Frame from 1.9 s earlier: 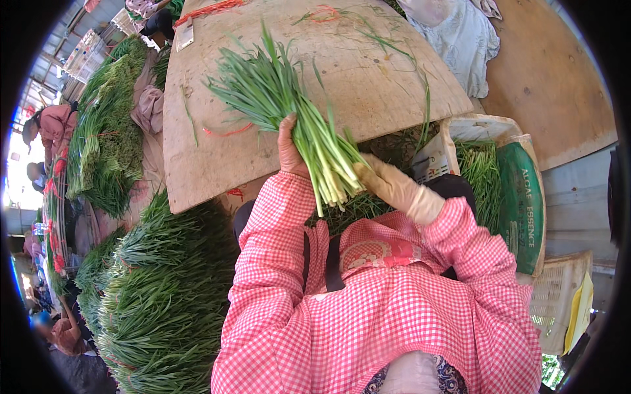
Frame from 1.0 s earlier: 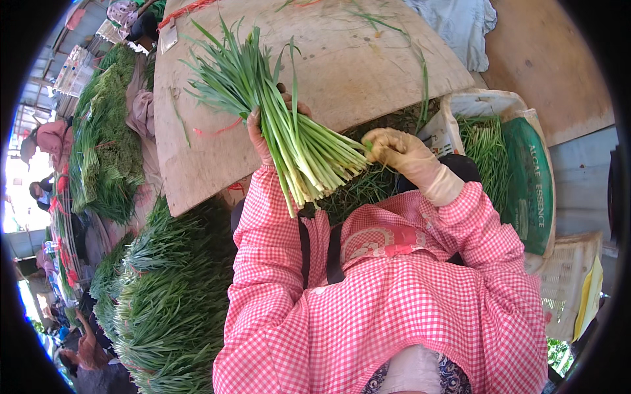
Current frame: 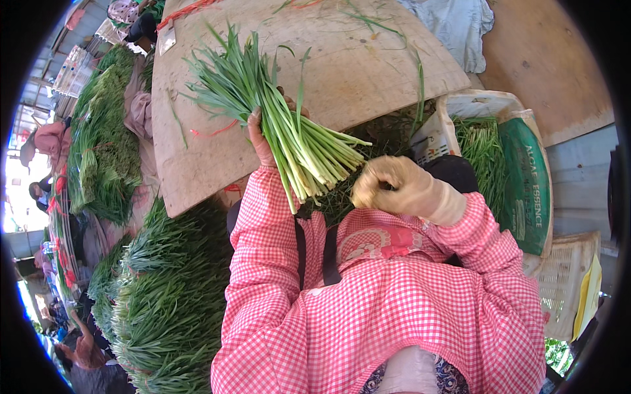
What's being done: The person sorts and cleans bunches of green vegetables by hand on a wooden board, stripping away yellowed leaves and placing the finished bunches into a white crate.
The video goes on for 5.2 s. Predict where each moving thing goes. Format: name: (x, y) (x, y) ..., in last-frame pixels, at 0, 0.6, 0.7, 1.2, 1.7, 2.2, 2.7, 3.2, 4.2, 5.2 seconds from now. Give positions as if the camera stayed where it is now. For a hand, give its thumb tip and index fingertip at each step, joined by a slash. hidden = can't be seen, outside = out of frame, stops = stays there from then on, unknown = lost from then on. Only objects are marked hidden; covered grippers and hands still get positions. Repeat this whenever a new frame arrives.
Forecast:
bunch of green garlic chives: (273, 113) (275, 116) (276, 111) (277, 106) (279, 109) (277, 106) (269, 109) (264, 107) (313, 86) (320, 119)
left hand: (255, 110)/(280, 90) (258, 112)/(284, 94) (264, 105)/(288, 92) (281, 105)/(296, 101) (281, 104)/(298, 99) (278, 106)/(292, 100) (274, 103)/(285, 97) (266, 103)/(279, 97) (332, 116)/(349, 112) (339, 160)/(346, 155)
right hand: (365, 201)/(365, 201) (354, 186)/(351, 190) (383, 179)/(377, 176) (345, 165)/(339, 152) (368, 229)/(370, 228) (365, 195)/(370, 186) (369, 212)/(368, 217) (356, 193)/(355, 209) (367, 176)/(341, 168) (347, 171)/(354, 157)

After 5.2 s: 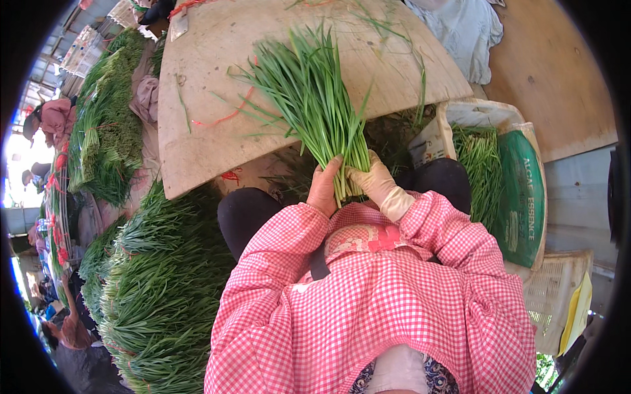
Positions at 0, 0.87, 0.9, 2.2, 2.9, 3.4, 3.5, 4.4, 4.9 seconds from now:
bunch of green garlic chives: (320, 116) (325, 124) (326, 124) (333, 116) (337, 116) (338, 114) (338, 114) (339, 119) (342, 119)
left hand: (335, 157)/(343, 152) (335, 161)/(337, 154) (336, 160)/(338, 153) (337, 158)/(348, 162) (350, 172)/(366, 171) (362, 178)/(366, 167) (363, 179)/(366, 166) (360, 172)/(367, 167) (350, 158)/(366, 164)
right hand: (343, 168)/(351, 155) (347, 167)/(342, 159) (346, 168)/(341, 159) (349, 161)/(346, 168) (357, 175)/(340, 223) (335, 146)/(356, 144) (338, 142)/(359, 140) (356, 133)/(359, 138) (376, 169)/(377, 167)

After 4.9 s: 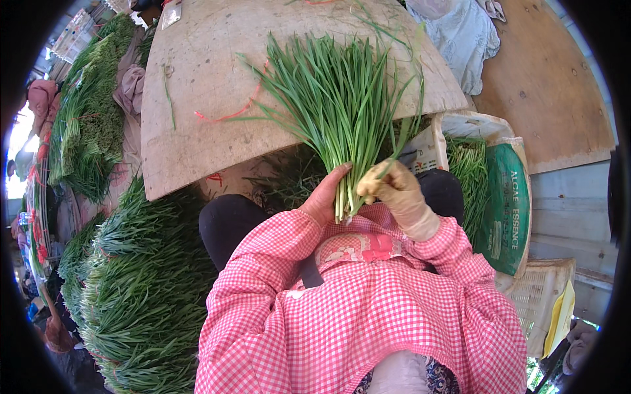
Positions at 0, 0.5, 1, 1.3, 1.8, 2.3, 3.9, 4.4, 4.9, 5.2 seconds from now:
bunch of green garlic chives: (340, 123) (343, 126) (337, 121) (335, 122) (397, 111) (423, 130) (380, 0) (350, 133) (338, 146) (345, 146)
left hand: (345, 164)/(361, 171) (343, 165)/(360, 171) (352, 174)/(359, 174) (354, 176)/(359, 177) (352, 176)/(332, 136) (331, 177)/(331, 136) (292, 21)/outside (355, 191)/(362, 192) (325, 168)/(337, 165) (357, 171)/(349, 153)
right hand: (380, 181)/(380, 178) (406, 165)/(414, 153) (355, 194)/(365, 189) (358, 245)/(359, 246) (349, 195)/(333, 180) (396, 145)/(378, 136) (312, 211)/(300, 188) (378, 146)/(346, 150) (356, 147)/(336, 155) (353, 152)/(338, 153)

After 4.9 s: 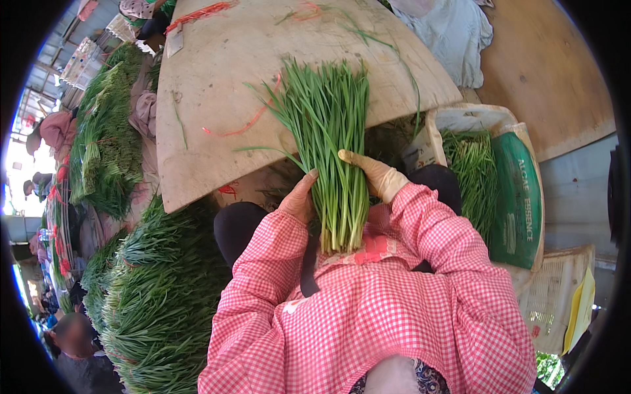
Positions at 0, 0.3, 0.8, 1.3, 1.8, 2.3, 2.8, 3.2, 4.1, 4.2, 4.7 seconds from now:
bunch of green garlic chives: (331, 153) (338, 151) (356, 21) (312, 51) (292, 121) (254, 134) (245, 137) (237, 127) (304, 103) (307, 105) (310, 104)
left hand: (320, 173)/(335, 171) (349, 173)/(344, 158) (366, 108)/(343, 63) (344, 103)/(343, 79) (298, 134)/(319, 108) (244, 117)/(254, 107) (221, 119)/(232, 108) (237, 120)/(248, 108) (332, 146)/(327, 136) (333, 145)/(329, 136) (331, 141)/(325, 130)
right hand: (346, 151)/(332, 161) (343, 156)/(334, 159) (344, 91)/(341, 61) (317, 84)/(311, 84) (303, 142)/(304, 153) (309, 157)/(305, 182) (362, 163)/(361, 171) (348, 186)/(354, 187) (307, 77)/(300, 58) (307, 76)/(310, 70) (309, 102)/(310, 74)

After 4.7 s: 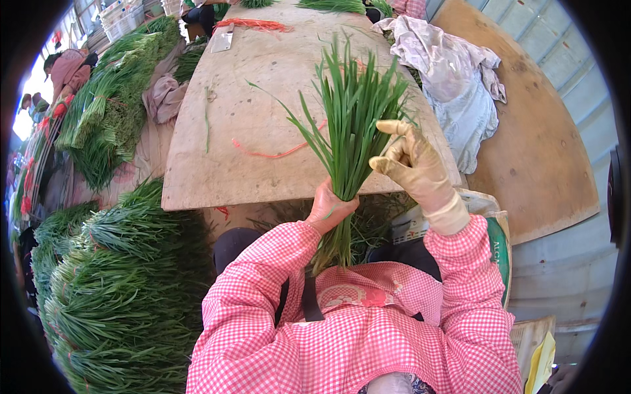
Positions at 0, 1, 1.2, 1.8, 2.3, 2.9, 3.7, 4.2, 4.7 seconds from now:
bunch of green garlic chives: (345, 158) (348, 160) (345, 157) (367, 172) (345, 155) (268, 173) (268, 132) (276, 137) (276, 128)
left hand: (354, 196)/(351, 184) (357, 199)/(354, 191) (354, 194)/(351, 183) (360, 209)/(353, 188) (355, 189)/(352, 178) (252, 147)/(269, 136) (265, 110)/(267, 112) (275, 126)/(245, 94) outside
right hand: (375, 161)/(380, 137) (381, 145)/(386, 149) (408, 159)/(404, 158) (390, 154)/(393, 145) (452, 159)/(425, 160) (367, 234)/(367, 234) (291, 186)/(298, 170) (303, 200)/(310, 183) (462, 266)/(458, 266)

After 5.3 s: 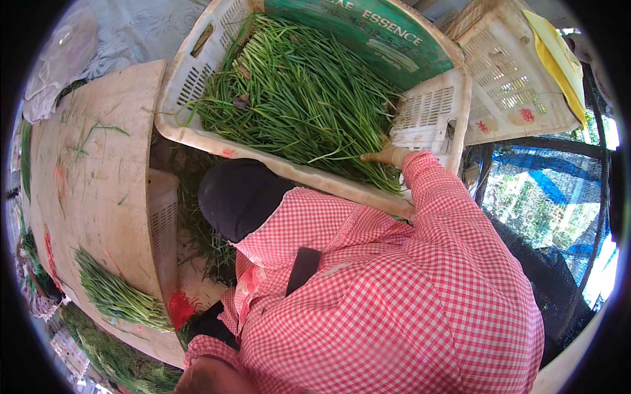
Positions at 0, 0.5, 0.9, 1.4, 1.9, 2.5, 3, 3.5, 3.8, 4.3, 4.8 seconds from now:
bunch of green garlic chives: (360, 128) (359, 134) (364, 151) (359, 148) (256, 101) (151, 204) (160, 179) (160, 197) (151, 216) (150, 218) (147, 225)
left hand: outside (252, 373)/(176, 345) (235, 314)/(172, 273) (246, 255)/(208, 226) (275, 239)/(248, 173) (178, 219)/(188, 201) (187, 209)/(198, 199) (177, 224)/(189, 210) (157, 240)/(168, 223) (158, 240)/(167, 219) (163, 243)/(172, 220)
right hand: (363, 163)/(385, 138) (374, 165)/(382, 143) (377, 172)/(373, 172) (361, 180)/(356, 171) (286, 173)/(258, 137) (196, 252)/(169, 198) (176, 274)/(149, 265) (39, 237)/(50, 236) unknown

